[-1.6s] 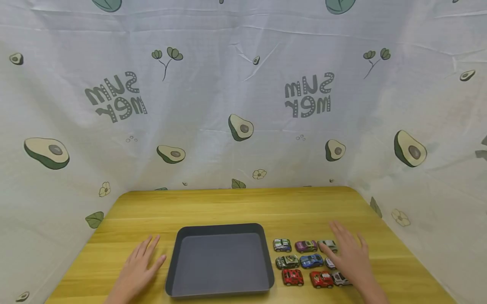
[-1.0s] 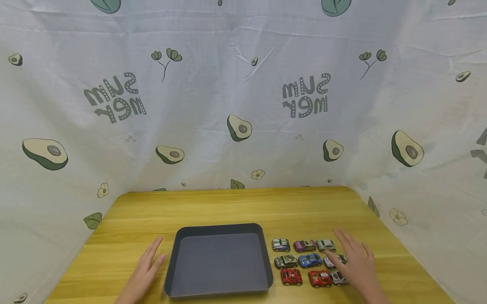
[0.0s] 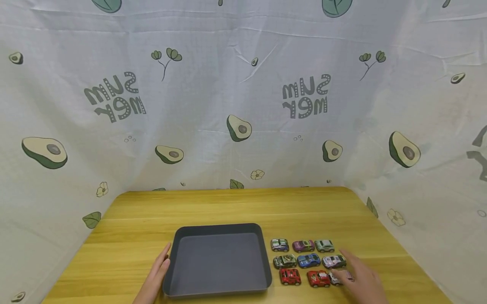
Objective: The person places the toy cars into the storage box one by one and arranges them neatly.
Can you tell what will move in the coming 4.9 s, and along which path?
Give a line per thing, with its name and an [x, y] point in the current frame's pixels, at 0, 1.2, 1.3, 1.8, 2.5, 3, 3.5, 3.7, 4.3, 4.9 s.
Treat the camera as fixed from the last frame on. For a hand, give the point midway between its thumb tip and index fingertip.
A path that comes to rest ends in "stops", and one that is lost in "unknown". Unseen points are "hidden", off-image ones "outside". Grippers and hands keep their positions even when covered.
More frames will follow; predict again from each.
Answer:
white and pink toy car: [340, 278] [340, 278] [340, 278] [342, 277] [343, 277] [343, 274] [337, 266] [330, 264] [305, 256] [279, 252]
right hand: [345, 261] [344, 275] [345, 277] [347, 282] [350, 280] [350, 276] [343, 267] [336, 265] [311, 259] [284, 254]

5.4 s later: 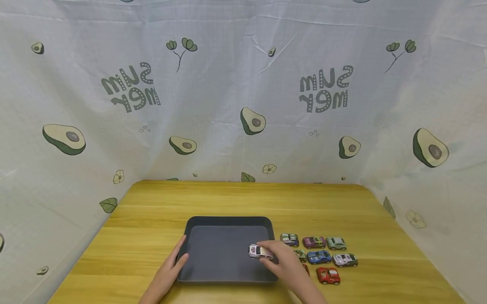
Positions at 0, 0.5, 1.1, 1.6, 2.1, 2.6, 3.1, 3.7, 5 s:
white and pink toy car: [261, 252] [243, 257] [228, 263] [216, 268] [213, 272] stops
right hand: [268, 255] [248, 262] [233, 265] [220, 272] [217, 275] [216, 277] [225, 269] [251, 260] [336, 256]

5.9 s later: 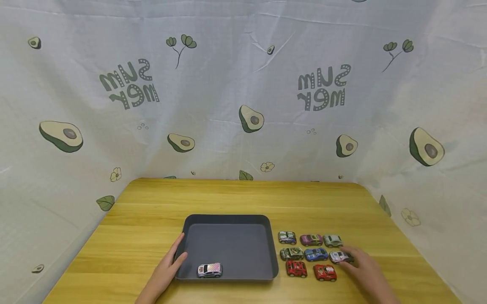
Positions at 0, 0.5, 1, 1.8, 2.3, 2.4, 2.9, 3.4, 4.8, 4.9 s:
white and dark green toy car: [342, 257] [341, 257] [341, 257] [342, 259] [335, 254] [332, 253] [313, 245] [290, 242] [219, 248] [217, 249]
right hand: [349, 258] [350, 258] [350, 260] [349, 261] [341, 256] [338, 255] [319, 248] [296, 245] [225, 253] [222, 253]

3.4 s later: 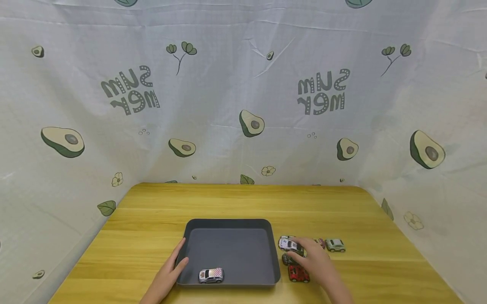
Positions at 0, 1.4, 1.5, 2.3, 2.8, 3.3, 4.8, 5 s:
white and dark green toy car: [291, 246] [220, 253] [218, 254] [214, 259] stops
right hand: [297, 249] [226, 257] [224, 258] [219, 263] [219, 262] [224, 260] [273, 260] [283, 258]

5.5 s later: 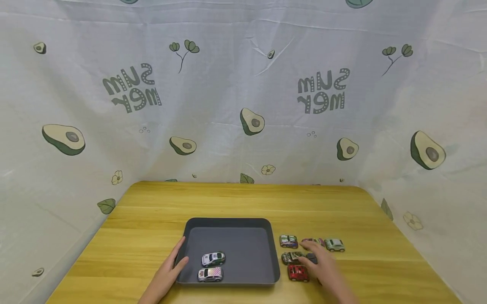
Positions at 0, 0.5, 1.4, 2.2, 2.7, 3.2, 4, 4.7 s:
pale green toy car: [335, 245] [335, 245] [335, 245] [336, 243] [336, 244] [331, 240] [316, 235] [287, 235]
right hand: [309, 253] [337, 247] [347, 247] [346, 247] [344, 248] [338, 243] [325, 239] [295, 239]

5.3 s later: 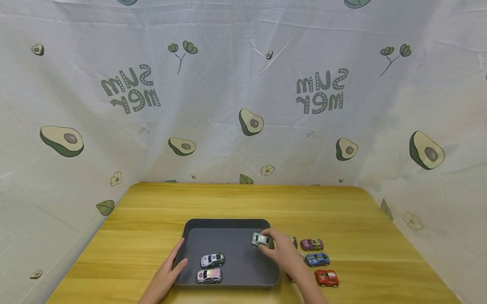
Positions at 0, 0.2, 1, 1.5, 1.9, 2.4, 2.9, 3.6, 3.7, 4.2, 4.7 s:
pale green toy car: [261, 240] [252, 239] [222, 240] [216, 245] [213, 246] stops
right hand: [268, 244] [260, 243] [229, 243] [222, 247] [219, 248] [220, 245] [228, 244] [251, 246] [255, 246] [275, 247] [301, 251]

